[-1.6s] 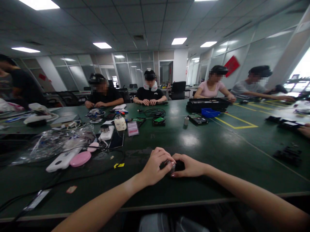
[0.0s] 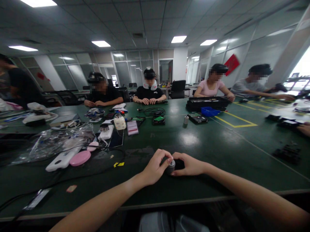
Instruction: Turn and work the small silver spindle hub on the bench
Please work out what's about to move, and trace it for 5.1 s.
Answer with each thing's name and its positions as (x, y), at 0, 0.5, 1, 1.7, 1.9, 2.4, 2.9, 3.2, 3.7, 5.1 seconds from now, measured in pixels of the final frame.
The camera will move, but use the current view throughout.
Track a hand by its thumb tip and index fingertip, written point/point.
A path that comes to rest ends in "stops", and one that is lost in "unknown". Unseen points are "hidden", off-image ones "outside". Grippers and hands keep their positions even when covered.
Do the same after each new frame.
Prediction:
left hand: (171, 158)/(173, 160) (172, 162)/(169, 160) (171, 160)/(169, 159) (161, 154)/(160, 154) (161, 155)/(160, 154) (160, 156)/(159, 155) (159, 156)/(158, 155) (159, 156)/(159, 154) (159, 154)/(159, 154) (171, 161)/(172, 160)

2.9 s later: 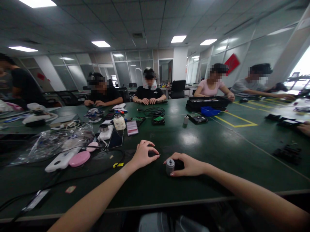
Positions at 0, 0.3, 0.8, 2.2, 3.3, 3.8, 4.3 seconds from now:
left hand: (158, 156)/(158, 155) (159, 156)/(158, 155) (158, 155)/(158, 154) (170, 161)/(172, 161) (173, 177)/(171, 157) stops
right hand: (173, 178)/(166, 164) (173, 178)/(165, 164) (173, 178)/(165, 164) (173, 177)/(166, 164) (172, 164)/(169, 162) (171, 163)/(170, 160) (173, 163)/(171, 160)

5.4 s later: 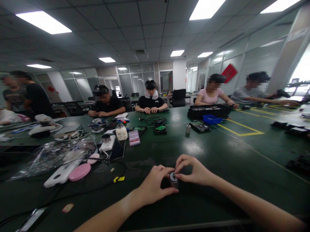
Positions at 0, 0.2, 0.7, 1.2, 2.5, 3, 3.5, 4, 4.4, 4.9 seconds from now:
right hand: (176, 177)/(175, 175) (177, 177)/(176, 174) (177, 176)/(175, 174) (180, 165)/(179, 165) (180, 170)/(180, 169) (173, 173)/(173, 174) (174, 179)/(172, 177) (175, 168)/(173, 168) (181, 169)/(179, 164) (174, 172)/(171, 173)

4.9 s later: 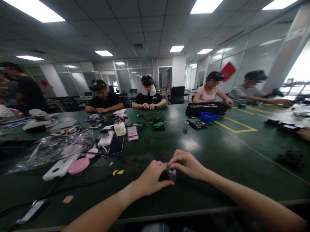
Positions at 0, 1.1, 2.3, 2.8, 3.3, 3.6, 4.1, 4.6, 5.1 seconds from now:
right hand: (171, 165)/(169, 166) (175, 157)/(173, 156) (170, 170)/(174, 172) (178, 155)/(180, 156) (171, 170)/(169, 169) (172, 166)/(170, 166) (171, 170)/(174, 170) (172, 170)/(168, 170) (174, 169)/(173, 166)

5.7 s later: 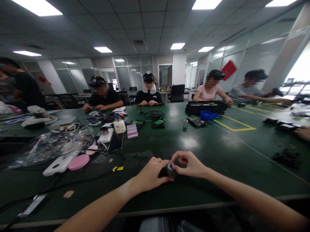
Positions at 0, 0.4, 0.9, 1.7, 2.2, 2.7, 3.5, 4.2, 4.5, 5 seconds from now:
right hand: (173, 167)/(172, 164) (175, 157)/(174, 155) (177, 159)/(175, 155) (173, 158)/(173, 159) (171, 162)/(171, 164) (170, 165)/(172, 169) (174, 159)/(173, 158) (171, 164)/(169, 165) (172, 162)/(169, 164) (171, 164)/(169, 166)

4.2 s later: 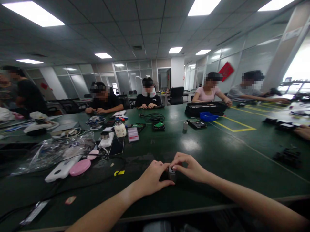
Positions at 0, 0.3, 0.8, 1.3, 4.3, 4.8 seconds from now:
right hand: (172, 166)/(170, 168) (173, 165)/(170, 166) (172, 167)/(170, 169) (176, 157)/(175, 168) (175, 159)/(174, 168) (175, 159)/(174, 168)

